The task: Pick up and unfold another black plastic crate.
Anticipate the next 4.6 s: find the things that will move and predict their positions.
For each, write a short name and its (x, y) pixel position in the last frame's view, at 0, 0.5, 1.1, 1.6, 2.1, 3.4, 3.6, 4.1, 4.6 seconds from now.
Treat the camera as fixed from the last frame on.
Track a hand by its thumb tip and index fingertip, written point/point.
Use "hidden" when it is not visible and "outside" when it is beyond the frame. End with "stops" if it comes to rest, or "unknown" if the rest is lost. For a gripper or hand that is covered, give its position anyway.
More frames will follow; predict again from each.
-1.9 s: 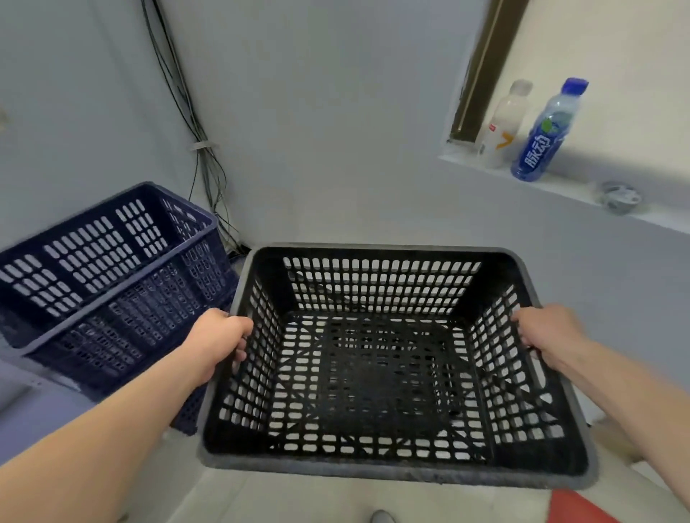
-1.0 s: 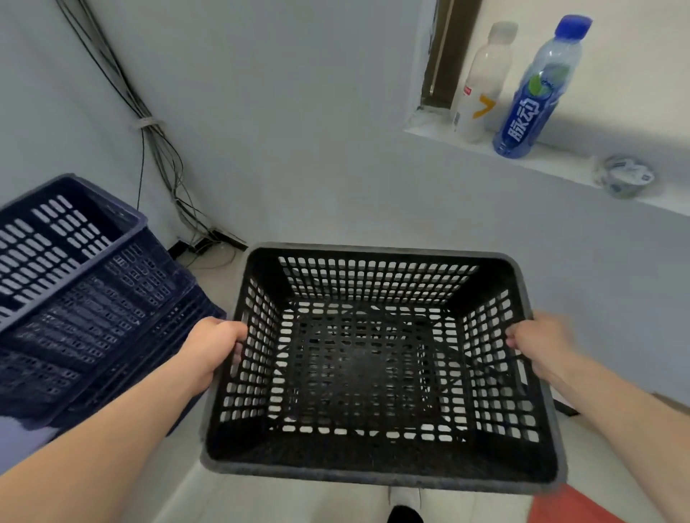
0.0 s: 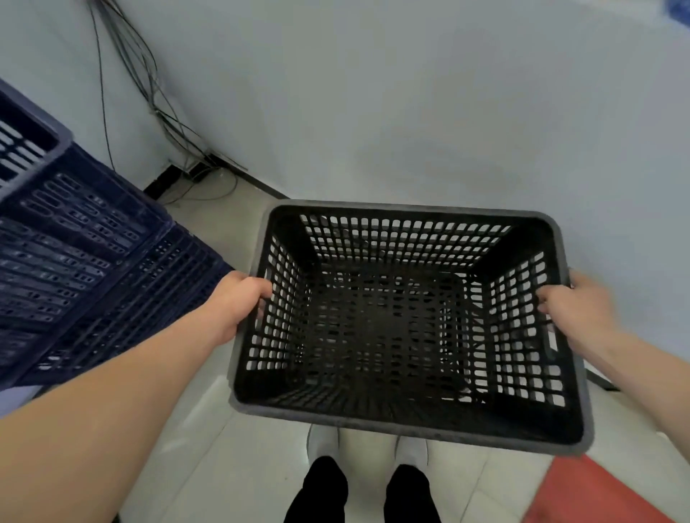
black plastic crate: (408, 321) (387, 338) (385, 344) (389, 335) (386, 325) (393, 313) (393, 312) (389, 319) (392, 322)
left hand: (266, 297)/(268, 294) (275, 320)/(270, 314) (289, 332)/(275, 312) (285, 321)/(278, 307) (290, 317)/(283, 293) (291, 310)/(285, 285) (293, 307)/(284, 286) (294, 309)/(286, 285) (294, 315)/(286, 289)
right hand: (540, 294)/(538, 281) (495, 319)/(499, 309) (484, 326)/(497, 311) (484, 310)/(496, 298) (478, 303)/(493, 291) (479, 289)/(494, 277) (478, 295)/(496, 280) (472, 315)/(519, 285) (468, 316)/(517, 284)

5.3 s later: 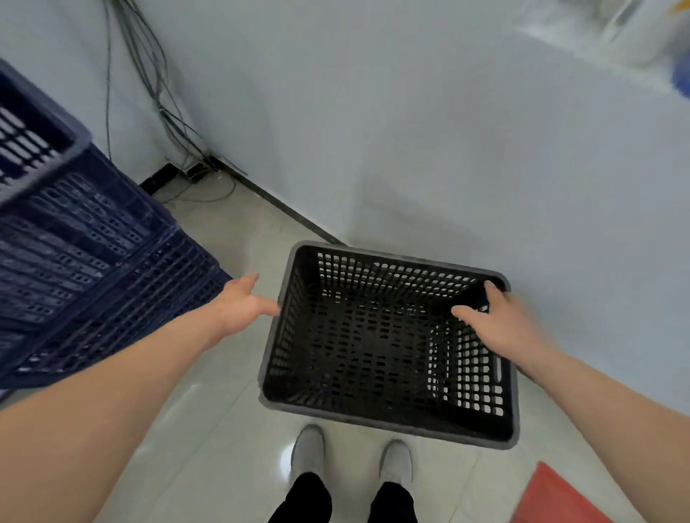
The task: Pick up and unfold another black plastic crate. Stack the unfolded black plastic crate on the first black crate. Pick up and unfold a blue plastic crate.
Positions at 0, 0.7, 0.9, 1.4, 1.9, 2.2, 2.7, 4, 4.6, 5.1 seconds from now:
left hand: (279, 308)/(256, 272) (192, 338)/(73, 158) (16, 436)/outside unknown
right hand: (452, 306)/(487, 282) (357, 206)/(391, 111) (271, 217)/(290, 51) unknown

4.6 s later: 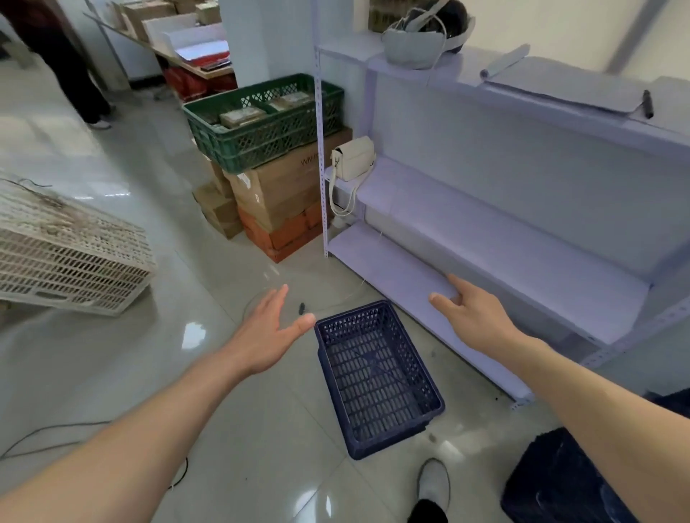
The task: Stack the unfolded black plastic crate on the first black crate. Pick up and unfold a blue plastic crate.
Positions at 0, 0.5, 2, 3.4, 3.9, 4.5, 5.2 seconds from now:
blue plastic crate: (376, 377) (376, 377) (361, 350) (364, 338) (368, 358) (360, 348) (356, 367)
left hand: (312, 315)/(285, 283) (341, 293)/(316, 282) (326, 336)/(321, 344) (322, 336)/(328, 353) (328, 348)/(331, 367) (309, 316)/(307, 332) (323, 369)/(327, 371)
right hand: (433, 291)/(449, 271) (425, 264)/(432, 257) (397, 309)/(395, 324) (400, 319)/(401, 335) (400, 326)/(397, 338) (384, 297)/(393, 303) (375, 339)/(412, 354)

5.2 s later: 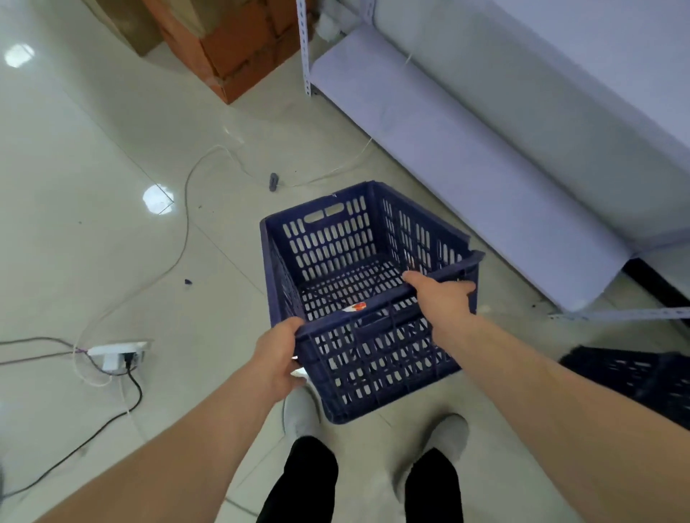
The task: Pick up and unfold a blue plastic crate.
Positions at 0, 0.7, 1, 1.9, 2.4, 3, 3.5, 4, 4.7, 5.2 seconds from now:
blue plastic crate: (364, 300) (393, 332) (397, 331) (398, 345) (395, 346) (381, 350) (414, 371) outside hidden hidden
left hand: (307, 329)/(314, 332) (317, 344)/(315, 340) (311, 323)/(297, 305) (287, 367)/(279, 346) (314, 333)/(304, 321) (292, 323)/(289, 316) (258, 293)/(269, 285) outside/(273, 92) unknown
right hand: (405, 266)/(464, 286) (471, 380)/(484, 363) (476, 380)/(490, 363) (463, 382)/(493, 368) (458, 367)/(496, 356) (470, 365)/(474, 358) (595, 404)/(582, 393) unknown

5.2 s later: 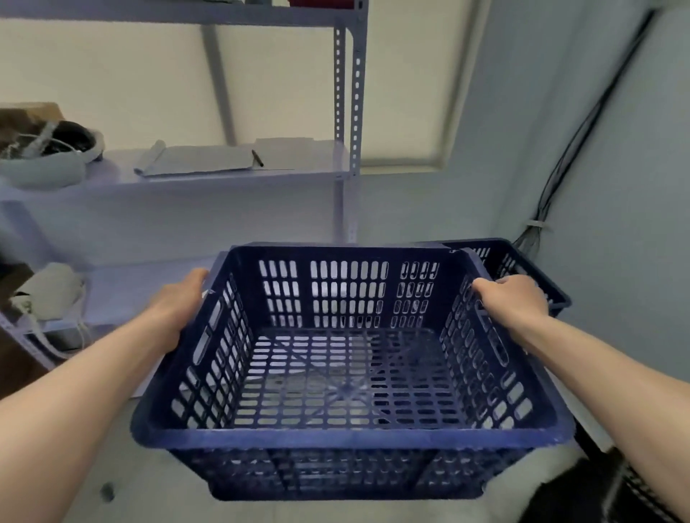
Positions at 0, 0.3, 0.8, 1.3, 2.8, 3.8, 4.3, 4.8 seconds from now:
blue plastic crate: (350, 364) (375, 379) (463, 448) outside outside outside outside outside
left hand: (209, 268)/(213, 305) (244, 260)/(245, 296) (342, 285)/(333, 316) (523, 343)/(503, 372) outside outside outside outside
right hand: (480, 286)/(496, 301) (531, 311)/(552, 330) outside outside outside outside outside outside

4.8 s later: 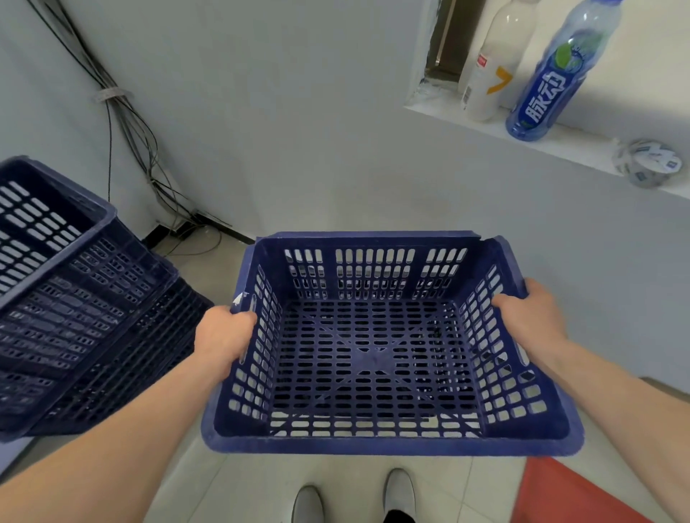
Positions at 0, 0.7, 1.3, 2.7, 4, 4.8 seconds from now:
blue plastic crate: (383, 345) (381, 332) (386, 327) (383, 313) (378, 304) (379, 312)
left hand: (251, 321)/(249, 327) (261, 306)/(252, 305) (255, 312)/(251, 315) (257, 296)/(252, 299) (258, 294)/(246, 292) (259, 306)/(241, 299)
right hand: (496, 298)/(498, 290) (487, 295)/(498, 283) (478, 299)/(504, 279) (491, 268)/(491, 264) (490, 266)/(493, 251) (468, 301)/(514, 256)

